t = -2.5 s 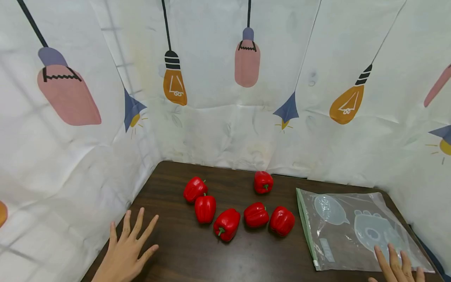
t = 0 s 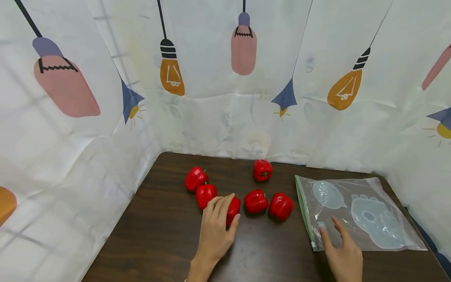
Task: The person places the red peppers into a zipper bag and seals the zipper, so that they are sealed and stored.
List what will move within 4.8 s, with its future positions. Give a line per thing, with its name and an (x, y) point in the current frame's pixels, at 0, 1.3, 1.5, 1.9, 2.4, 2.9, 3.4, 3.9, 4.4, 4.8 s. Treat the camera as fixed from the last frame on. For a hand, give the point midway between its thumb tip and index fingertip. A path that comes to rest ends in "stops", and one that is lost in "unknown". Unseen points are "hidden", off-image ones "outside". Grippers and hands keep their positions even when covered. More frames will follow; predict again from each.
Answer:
red bell pepper: (281, 206) (281, 206) (281, 206) (281, 206) (285, 206) (287, 206) (292, 207) (298, 207) (302, 207) (307, 206)
left hand: (230, 207) (281, 205) (283, 205) (284, 208) (285, 211) (286, 210) (288, 205) (291, 202) (295, 202) (300, 202)
right hand: (324, 226) (311, 228) (311, 229) (313, 234) (318, 232) (321, 228) stops

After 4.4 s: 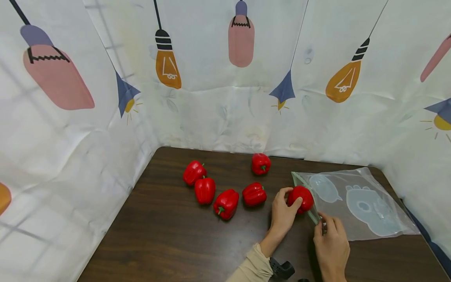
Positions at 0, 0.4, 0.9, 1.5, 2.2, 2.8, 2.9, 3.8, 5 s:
clear zipper bag: (351, 204) (349, 204) (351, 205) (357, 208) (362, 214) (364, 217) (364, 217) (365, 218) (361, 215)
red bell pepper: (300, 200) (305, 198) (310, 199) (314, 201) (319, 202) (327, 206) (325, 205) (332, 210) (329, 218)
left hand: (293, 195) (297, 195) (303, 197) (306, 205) (307, 205) (310, 208) (309, 208) (311, 213) (264, 195)
right hand: (317, 221) (316, 220) (318, 220) (319, 220) (318, 220) (319, 221) (319, 221) (321, 221) (325, 231)

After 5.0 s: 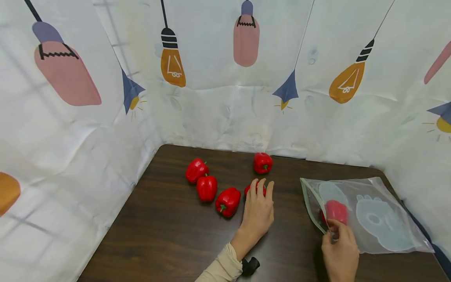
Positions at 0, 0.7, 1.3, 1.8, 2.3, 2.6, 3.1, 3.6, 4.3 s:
clear zipper bag: (362, 215) (359, 212) (357, 208) (358, 209) (351, 207) (349, 206) (345, 205) stops
red bell pepper: (256, 193) (258, 193) (262, 196) (275, 204) (286, 212) (290, 211) (296, 207) (303, 205) (304, 205)
left hand: (267, 194) (255, 196) (257, 199) (269, 206) (280, 212) (280, 210) (286, 206) (292, 207) (292, 213)
right hand: (327, 230) (331, 234) (334, 231) (331, 231) (325, 230) (323, 230) (320, 229) stops

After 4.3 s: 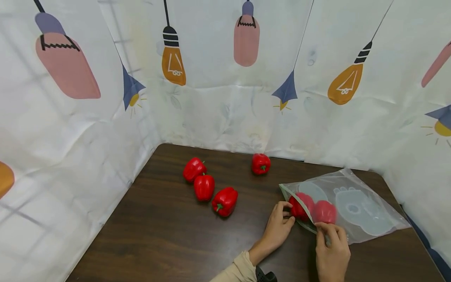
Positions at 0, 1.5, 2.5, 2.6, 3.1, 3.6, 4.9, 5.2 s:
red bell pepper: (302, 206) (310, 202) stops
left hand: (289, 214) (296, 223) (288, 225) (284, 223) (260, 208) (240, 199) (229, 202) (229, 201)

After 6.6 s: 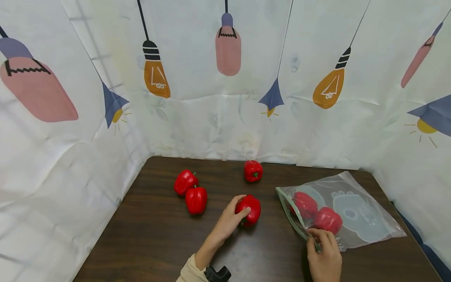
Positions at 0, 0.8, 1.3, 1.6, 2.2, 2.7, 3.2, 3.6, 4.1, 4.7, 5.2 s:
red bell pepper: (248, 210) (272, 214) (279, 218) (284, 219) (289, 215) (295, 216) (300, 216) (303, 215) (311, 214) (321, 218) (325, 220)
left hand: (242, 204) (265, 210) (272, 211) (277, 213) (279, 212) (285, 215) (287, 217) (291, 221) (295, 226) (296, 234) (299, 235)

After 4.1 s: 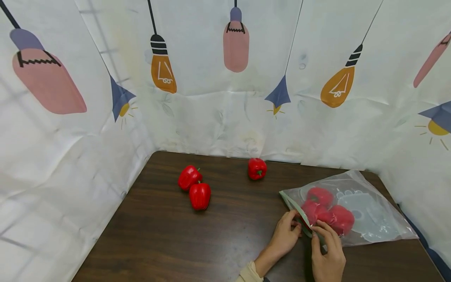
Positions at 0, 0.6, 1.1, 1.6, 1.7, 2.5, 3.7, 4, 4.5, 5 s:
red bell pepper: (315, 214) (325, 217) (329, 220) stops
left hand: (298, 225) (300, 233) (302, 234) (295, 231) (293, 230) (274, 204) (257, 170) (256, 169) (253, 168) (251, 169)

